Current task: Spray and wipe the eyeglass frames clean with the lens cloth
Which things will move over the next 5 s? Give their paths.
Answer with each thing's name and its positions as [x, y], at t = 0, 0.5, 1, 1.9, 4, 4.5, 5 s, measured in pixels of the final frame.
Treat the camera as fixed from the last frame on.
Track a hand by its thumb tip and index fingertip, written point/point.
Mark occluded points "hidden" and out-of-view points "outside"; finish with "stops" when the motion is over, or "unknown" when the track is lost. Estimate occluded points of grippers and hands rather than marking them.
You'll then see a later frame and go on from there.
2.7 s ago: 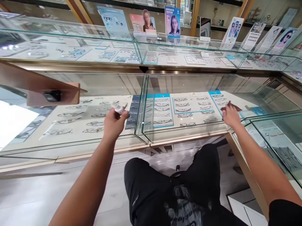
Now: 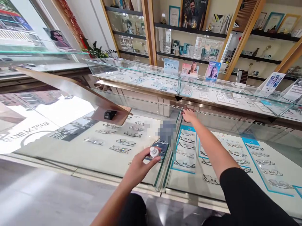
small white spray bottle: [154, 153] [142, 150] [143, 145] [139, 138] [158, 122] [155, 124] [159, 132]
brown lens cloth: [187, 111] [268, 144] outside [178, 150] [133, 130] stops
left hand: [160, 156]/[159, 151] [152, 154]/[149, 151] [150, 150]/[147, 152] [145, 144]/[143, 143] [163, 127]/[159, 127] [162, 128]/[156, 128] [153, 180]/[140, 163]
right hand: [182, 114]/[183, 110] [256, 138]/[259, 135] outside [169, 163]/[169, 149] unknown

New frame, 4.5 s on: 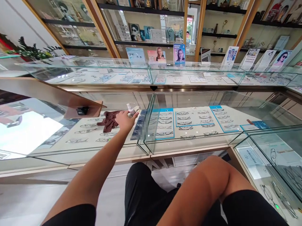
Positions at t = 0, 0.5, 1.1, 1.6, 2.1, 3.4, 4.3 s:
white display case drawer: [190, 151] [190, 151] [187, 152] [187, 159] [187, 165] stops
left hand: [139, 112]/[133, 114] [133, 139]/[121, 133] [167, 154]/[166, 156] [167, 165]/[167, 167] [160, 155]/[161, 151] [164, 138]/[163, 134] [164, 138]/[162, 134]

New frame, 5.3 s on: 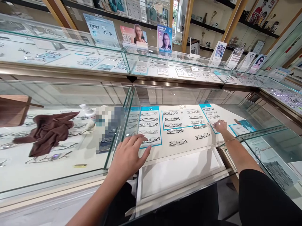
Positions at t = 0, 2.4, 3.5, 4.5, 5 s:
thin-rimmed eyeglasses: [217, 125] hidden [213, 139] [201, 107] [199, 100]

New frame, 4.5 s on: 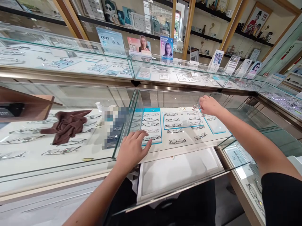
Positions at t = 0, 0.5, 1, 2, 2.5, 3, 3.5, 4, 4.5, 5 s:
left hand: [150, 139]/[148, 136] [148, 141]/[147, 138] [148, 142]/[146, 139] [162, 141]/[163, 141] unknown
right hand: [202, 109]/[203, 109] [201, 104]/[200, 103] [200, 104]/[200, 102] [204, 104]/[204, 102] [214, 103]/[214, 101] [204, 110]/[206, 112] [184, 147]/[186, 147] [180, 128]/[180, 128] [215, 118]/[213, 117] [214, 120]/[211, 121]

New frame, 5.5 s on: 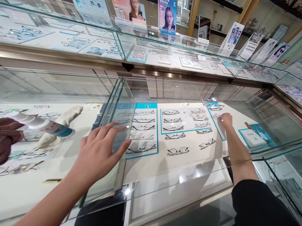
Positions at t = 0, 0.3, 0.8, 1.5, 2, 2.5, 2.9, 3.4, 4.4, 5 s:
bunch of thin metal eyeglasses: [218, 117] [219, 118] [220, 119] [169, 192] [197, 133] [210, 92] [205, 90] [206, 93] stops
left hand: [128, 137]/[125, 130] [128, 136]/[126, 129] [131, 134]/[130, 126] [135, 129]/[133, 121] [135, 129]/[132, 121] [134, 131]/[131, 122] [132, 133]/[130, 125] [132, 132]/[130, 125] [133, 132]/[131, 124] [134, 131]/[132, 124]
right hand: [221, 118]/[218, 119] [221, 120]/[220, 121] [219, 118]/[217, 118] [178, 185]/[177, 187] [207, 131]/[204, 134] [215, 93]/[211, 94] [209, 93]/[205, 94] [212, 97]/[208, 98] [211, 95]/[205, 92] [208, 91]/[206, 90]

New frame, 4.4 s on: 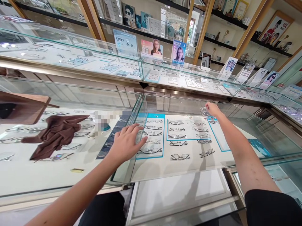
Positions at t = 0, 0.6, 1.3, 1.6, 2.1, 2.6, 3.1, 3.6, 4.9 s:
dark thin-rimmed eyeglasses: [214, 122] [214, 122] [214, 122] [214, 122] [214, 122] [216, 123] [216, 122] [203, 122] [198, 116]
left hand: [145, 135]/[143, 129] [146, 135]/[144, 130] [147, 134]/[145, 128] [148, 133]/[147, 125] [152, 129]/[149, 120] [148, 131]/[145, 121] [145, 132]/[142, 122] [148, 130]/[145, 120] [151, 127]/[148, 118]
right hand: [210, 110]/[205, 107] [208, 107]/[206, 106] [189, 118]/[187, 122] [155, 210]/[150, 212] [163, 154]/[158, 156] [212, 123]/[215, 121] [215, 125]/[213, 126] [199, 119]/[202, 116] [202, 120]/[195, 114]

